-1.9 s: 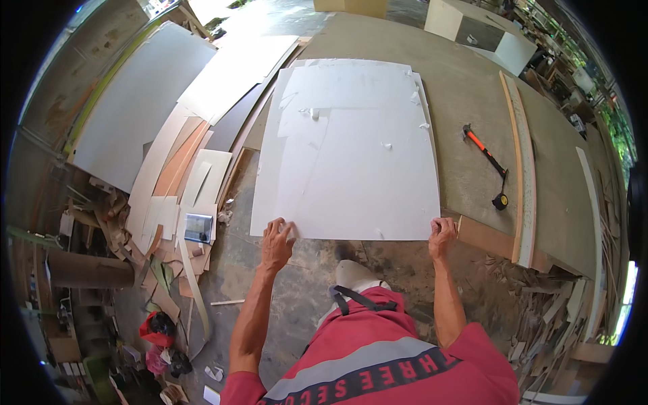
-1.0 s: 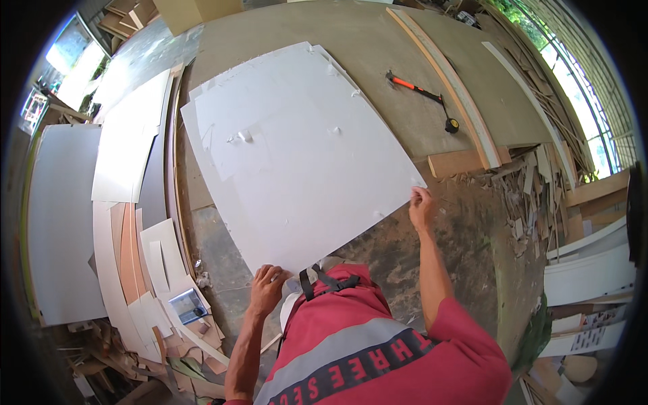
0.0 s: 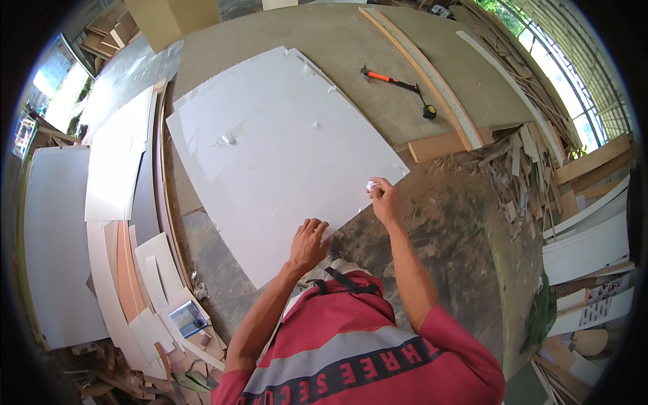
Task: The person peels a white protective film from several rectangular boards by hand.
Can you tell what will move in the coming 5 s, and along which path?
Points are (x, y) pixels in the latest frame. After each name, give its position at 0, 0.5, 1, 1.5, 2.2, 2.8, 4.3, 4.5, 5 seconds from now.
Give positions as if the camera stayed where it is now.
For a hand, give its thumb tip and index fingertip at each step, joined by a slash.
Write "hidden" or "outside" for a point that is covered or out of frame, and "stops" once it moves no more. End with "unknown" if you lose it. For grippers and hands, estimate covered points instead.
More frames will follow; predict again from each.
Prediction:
white protective film: hidden hidden (348, 208) (328, 209) (284, 112) (200, 121) (285, 230) (295, 241) (239, 391)
left hand: (329, 239)/(326, 226) (355, 219)/(355, 220) (343, 211)/(341, 210) (324, 230)/(318, 230) (260, 111)/(254, 106) (147, 150)/(150, 139) (280, 250)/(259, 224) (294, 267)/(291, 275) outside
right hand: (369, 187)/(371, 180) (374, 205)/(373, 195) (354, 212)/(351, 203) (325, 203)/(327, 201) (287, 95)/(291, 89) (271, 116)/(270, 105) (277, 270)/(276, 270) (292, 290)/(290, 286) (258, 147)/(259, 143)

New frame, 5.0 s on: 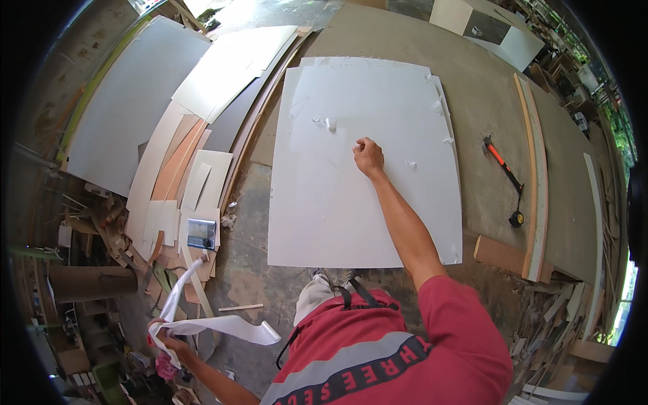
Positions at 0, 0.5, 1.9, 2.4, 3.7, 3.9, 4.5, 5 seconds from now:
white protective film: (192, 322) (211, 331) (205, 283) (263, 247) (267, 252) (246, 264) (205, 260) (209, 266)
left hand: (157, 331)/(163, 323) (189, 338)/(194, 334) (186, 289)/(177, 283) (262, 249)/(260, 218) (275, 249)/(271, 226) (256, 264)/(260, 256) (188, 243)/(189, 244) (201, 253)/(200, 253)
right hand: (354, 147)/(357, 144) (348, 134)/(347, 133) (349, 133)/(351, 132) (267, 230)/(271, 230) (263, 250)/(266, 249) (267, 243)/(267, 244) (303, 213)/(309, 213) (305, 212)/(311, 212)

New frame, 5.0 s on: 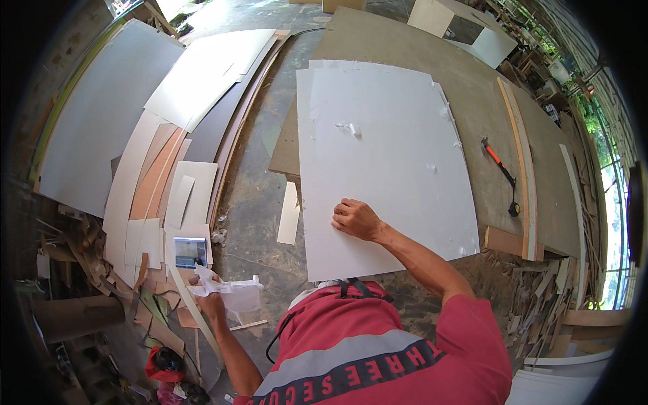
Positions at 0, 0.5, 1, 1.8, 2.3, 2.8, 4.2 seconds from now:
white protective film: (225, 292) (234, 282) (239, 284) (242, 286) (242, 288) (243, 292) (247, 282)
left hand: (213, 278)/(211, 278) (222, 266)/(219, 266) (229, 267)/(227, 269) (228, 267)/(228, 271) (228, 270)/(229, 273) (230, 274)/(231, 277) (236, 264)/(236, 267)
right hand: (335, 221)/(341, 221) (336, 219)/(341, 218) (314, 205)/(311, 192) (310, 203)/(308, 196) (284, 281)/(283, 280) (303, 208)/(308, 206) (304, 191)/(310, 201)

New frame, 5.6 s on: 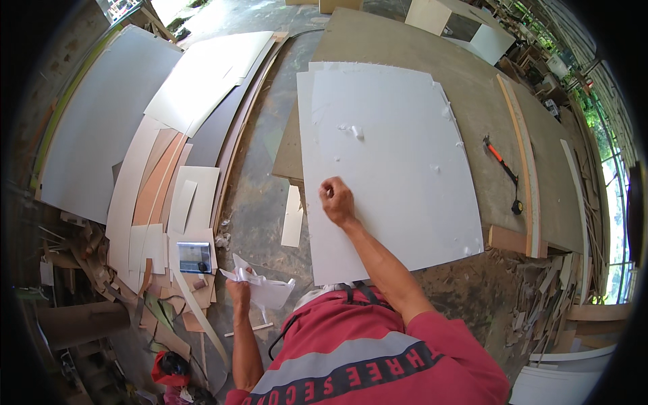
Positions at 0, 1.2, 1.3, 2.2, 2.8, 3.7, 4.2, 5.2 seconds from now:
white protective film: (258, 286) (250, 249) (273, 237) (298, 204) (298, 204) (319, 124) (258, 59) (178, 279)
left hand: (248, 269)/(248, 272) (265, 246)/(267, 240) (273, 238)/(270, 230) (299, 208)/(296, 211) (298, 207)/(296, 207) (314, 111)/(313, 110) (234, 43)/(235, 40) (164, 282)/(163, 280)
right hand: (321, 191)/(324, 189) (283, 260)/(268, 254) (301, 256)/(286, 247) (340, 225)/(349, 225) (339, 227)/(340, 224) (389, 136)/(386, 139) (382, 177)/(382, 176) (323, 162)/(344, 165)

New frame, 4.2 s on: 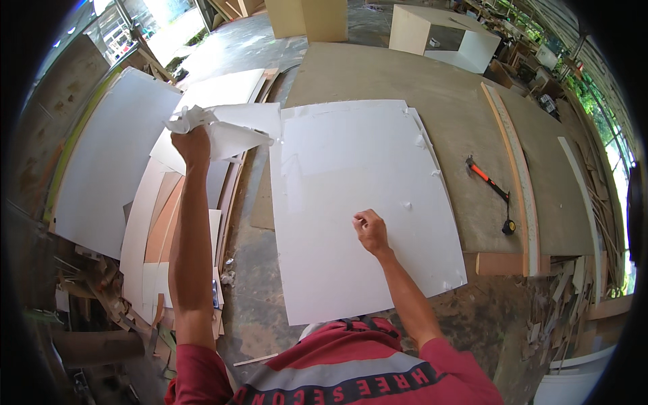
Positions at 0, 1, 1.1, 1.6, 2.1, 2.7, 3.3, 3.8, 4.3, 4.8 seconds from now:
white protective film: (218, 127) (184, 313) (177, 315) (185, 211) (239, 162) (271, 129) (272, 106) (254, 111) (261, 118) (279, 119)
left hand: (194, 117)/(195, 112) (172, 315)/(170, 313) (168, 311)/(167, 308) (186, 209)/(185, 204) (246, 166)/(251, 155) (269, 117)/(273, 116) (270, 92)/(270, 94) (253, 96)/(251, 98) (265, 112)/(264, 111) (284, 119)/(287, 113)
right hand: (354, 219)/(355, 217) (298, 208)/(318, 210) (298, 209)/(316, 210) (308, 214)/(315, 213) (301, 207)/(302, 211) (279, 190)/(283, 191) (279, 191)/(281, 190) (290, 191)/(296, 192) stops

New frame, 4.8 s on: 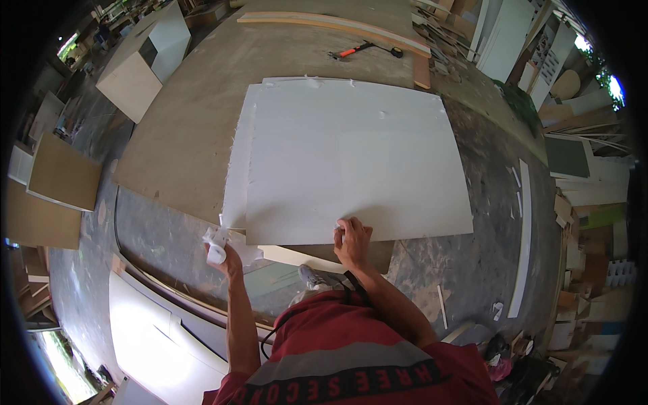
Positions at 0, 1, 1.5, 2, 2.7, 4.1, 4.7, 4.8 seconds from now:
white protective film: (219, 244) (228, 234) (280, 224) (196, 268) (226, 250) (266, 251) stops
left hand: (222, 236)/(213, 232) (233, 222)/(223, 220) (307, 237)/(303, 215) (173, 286)/(184, 263) (231, 257)/(212, 238) (219, 234)/(219, 233) (289, 222)/(285, 214) (315, 228)/(312, 218)
right hand: (338, 230)/(339, 222) (344, 212)/(346, 210) (310, 227)/(307, 227) (303, 248)/(303, 222) (231, 221)/(229, 245) (329, 223)/(334, 223) (332, 207)/(331, 206) (348, 200)/(346, 197)

